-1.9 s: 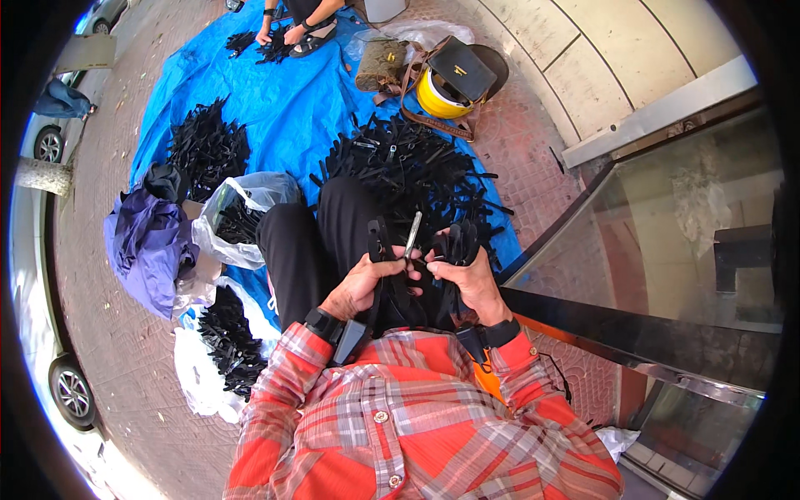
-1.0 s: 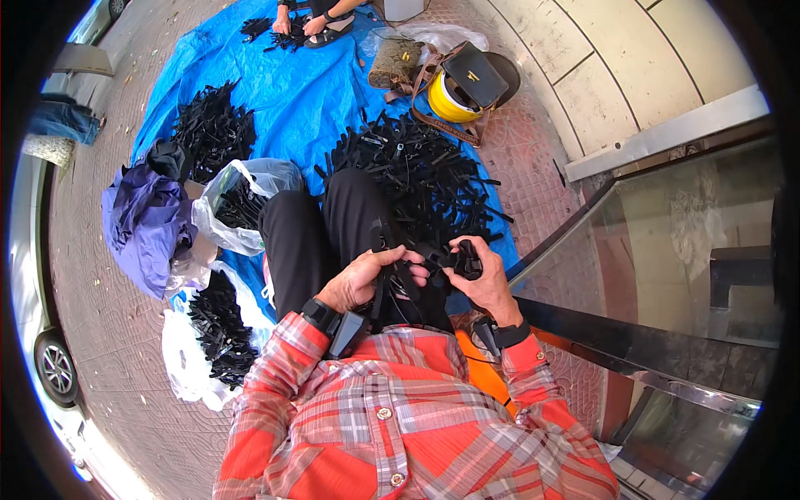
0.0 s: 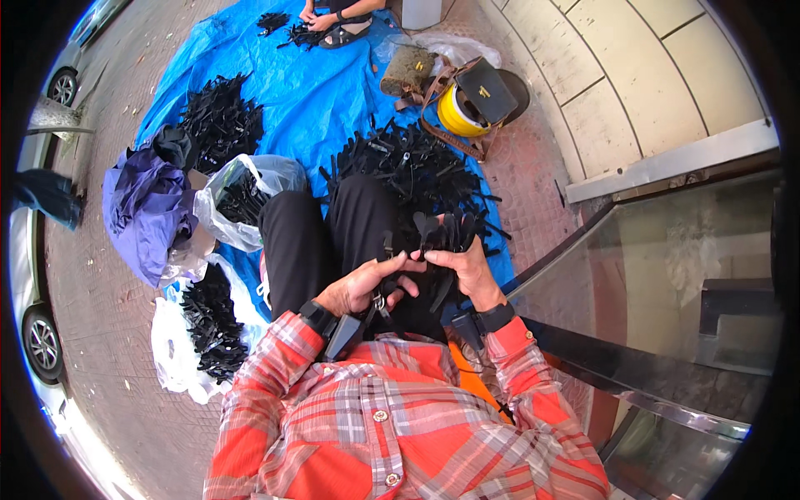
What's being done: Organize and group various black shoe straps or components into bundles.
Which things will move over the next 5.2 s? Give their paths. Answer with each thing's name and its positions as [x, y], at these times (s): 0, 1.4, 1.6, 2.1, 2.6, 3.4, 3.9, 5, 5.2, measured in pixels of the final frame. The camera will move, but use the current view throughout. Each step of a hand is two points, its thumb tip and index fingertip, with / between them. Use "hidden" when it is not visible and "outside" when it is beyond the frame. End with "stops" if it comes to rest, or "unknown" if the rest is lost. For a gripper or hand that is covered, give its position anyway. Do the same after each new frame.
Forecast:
bundle of aligned black straps: [448, 237] [269, 194] [268, 197] hidden hidden hidden hidden hidden hidden
small bunch of black buckle straps: [382, 281] hidden hidden hidden [351, 277] [358, 282] [357, 282] [357, 264] [388, 263]
left hand: [403, 253]/[422, 270] [391, 290]/[395, 296] [387, 283]/[392, 289] [388, 276]/[391, 287] [352, 235]/[362, 241] [351, 250]/[381, 240] [343, 244]/[367, 233] [382, 273]/[398, 266] [391, 284]/[401, 285]
right hand: [429, 256]/[433, 226] [258, 189]/[277, 166] [256, 195]/[272, 167] [243, 208]/[247, 196] [401, 275]/[391, 260] [376, 286]/[381, 279] [414, 288]/[407, 277] [413, 232]/[410, 236] [377, 265]/[385, 268]

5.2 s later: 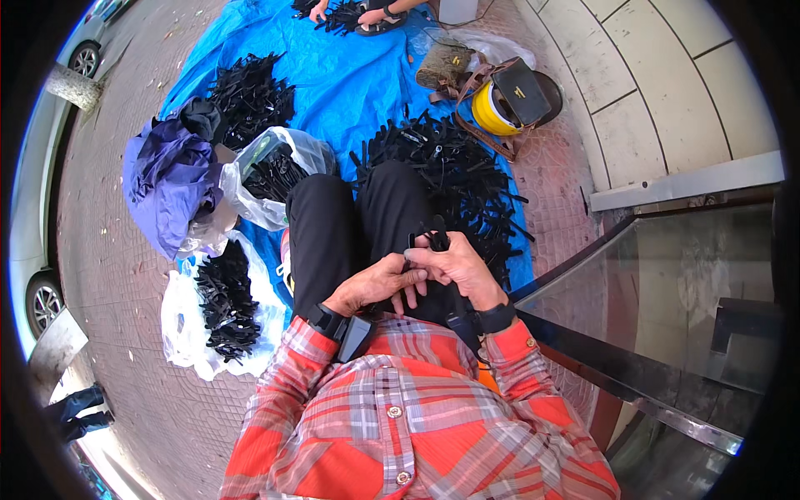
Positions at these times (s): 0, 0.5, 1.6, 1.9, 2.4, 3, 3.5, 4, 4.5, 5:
small bunch of black buckle straps: [425, 250] [382, 273] [288, 201] [306, 186] hidden hidden hidden hidden hidden hidden
loose handful of black buckle straps: hidden hidden hidden hidden hidden hidden [452, 237] [514, 222] [452, 220] [449, 228]
left hand: [425, 272]/[433, 274] [390, 238]/[406, 222] [280, 179]/[290, 180] [301, 173]/[307, 175] [260, 177]/[269, 178] [199, 338]/[196, 327] [240, 215]/[238, 205] [478, 196]/[468, 189] [467, 224]/[472, 225] [455, 226]/[466, 214]
right hand: [415, 250]/[423, 254] [408, 275]/[408, 250] [301, 149]/[311, 136] [415, 159]/[412, 157] [452, 240]/[457, 239] [404, 250]/[431, 221] [449, 236]/[453, 217] [515, 230]/[515, 202] [448, 245]/[477, 208] [499, 220]/[486, 218]

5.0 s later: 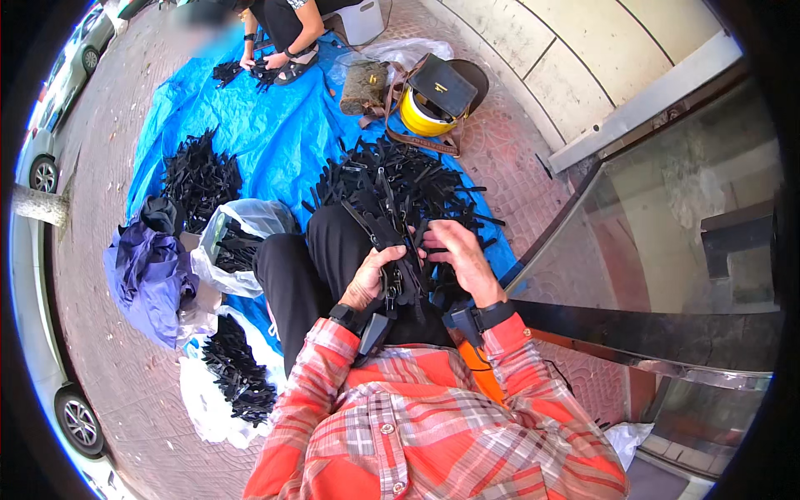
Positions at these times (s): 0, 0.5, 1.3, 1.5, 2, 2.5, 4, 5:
loose handful of black buckle straps: [398, 250] [400, 249] [404, 253] [403, 252] [405, 255] [410, 253] [413, 258] [405, 259]
bundle of aligned black straps: hidden hidden [445, 223] [466, 226] [437, 235] [424, 215] [505, 207] [464, 259]
left hand: [400, 247]/[412, 230] [407, 260]/[419, 243] [423, 260]/[423, 243] [421, 260]/[422, 246] [425, 261]/[426, 242] [430, 267]/[431, 247] [425, 270]/[430, 257] [416, 256]/[423, 252]
right hand: [439, 226]/[431, 227] [417, 226]/[415, 225] [431, 223]/[433, 224] [467, 207]/[457, 209] [425, 234]/[428, 229] [414, 219]/[419, 212] [476, 199]/[486, 194] [438, 273]/[443, 256]

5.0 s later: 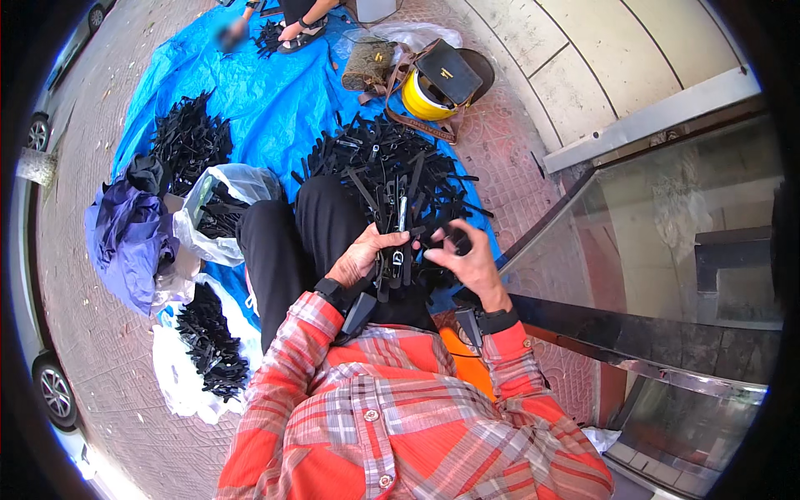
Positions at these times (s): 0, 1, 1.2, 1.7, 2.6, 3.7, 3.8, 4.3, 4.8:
bundle of aligned black straps: [458, 242] [433, 244] [450, 245] [406, 288] [438, 231] [447, 267] [423, 224] [231, 214] [237, 198]
left hand: [407, 235]/[414, 232] [406, 231]/[411, 226] [405, 226]/[413, 229] [404, 231]/[411, 232] [405, 227]/[414, 226] [405, 239]/[410, 240] [419, 249]/[420, 259] [408, 251]/[419, 244] [406, 258]/[418, 250]
right hand: [430, 254]/[436, 237] [418, 254]/[423, 238] [428, 256]/[432, 238] [412, 276]/[401, 270] [430, 214]/[421, 211] [441, 282]/[425, 246] [421, 236]/[400, 216] [218, 209]/[219, 211] [226, 202]/[230, 180]

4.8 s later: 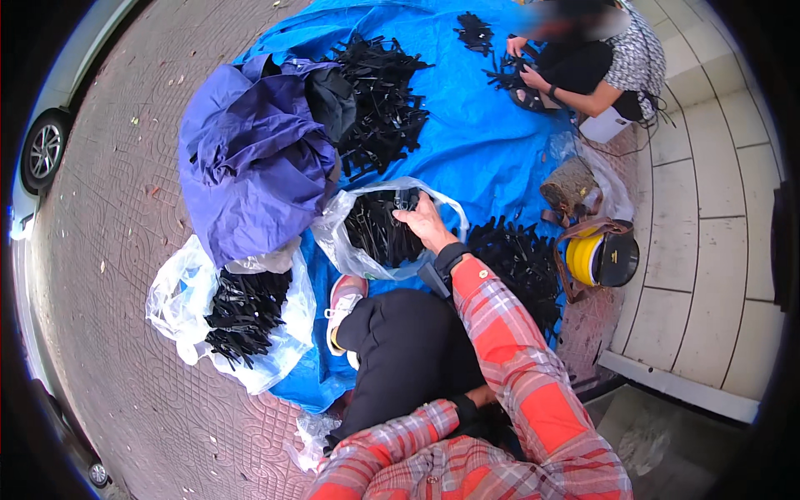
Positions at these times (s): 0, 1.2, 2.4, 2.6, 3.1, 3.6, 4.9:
bundle of aligned black straps: hidden hidden hidden [576, 427] [546, 392] [543, 398] [507, 407]
left hand: [515, 403]/[521, 399] [532, 396]/[531, 398] [526, 385]/[532, 384] [531, 393]/[534, 393] [531, 402]/[535, 396] [527, 407]/[529, 400] [531, 361]/[533, 394]
right hand: [393, 212]/[408, 188] [563, 416]/[569, 407] [534, 426]/[546, 420] [585, 414]/[579, 412] [543, 392]/[555, 379] [551, 400]/[551, 390] [516, 410]/[517, 400]

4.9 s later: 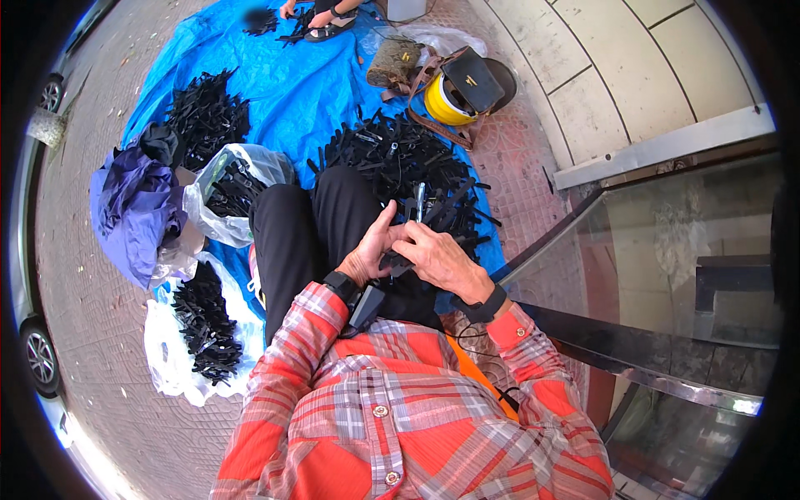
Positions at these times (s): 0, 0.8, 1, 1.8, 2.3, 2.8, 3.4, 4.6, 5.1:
loose handful of black buckle straps: [415, 222] [413, 224] [411, 222] [410, 222] [401, 216] [380, 208] [364, 193] [412, 224] [410, 225]
bundle of aligned black straps: [400, 260] [525, 462] [638, 424] [412, 298] [439, 265] [389, 256] [428, 240] [442, 247] [426, 266]
left hand: [394, 204]/[426, 233] [412, 225]/[425, 224] [412, 221]/[424, 220] [413, 219]/[422, 222] [406, 211]/[412, 213] [382, 198]/[392, 199] [367, 188]/[378, 189] [420, 234]/[426, 233] [419, 237]/[425, 239]
right hand: [418, 260]/[399, 246] [688, 465]/[664, 489] [646, 379]/[627, 399] [422, 285]/[408, 279] [424, 269]/[429, 250] [384, 263]/[397, 253] [406, 244]/[416, 233] [454, 241]/[448, 229] [440, 248]/[432, 242]

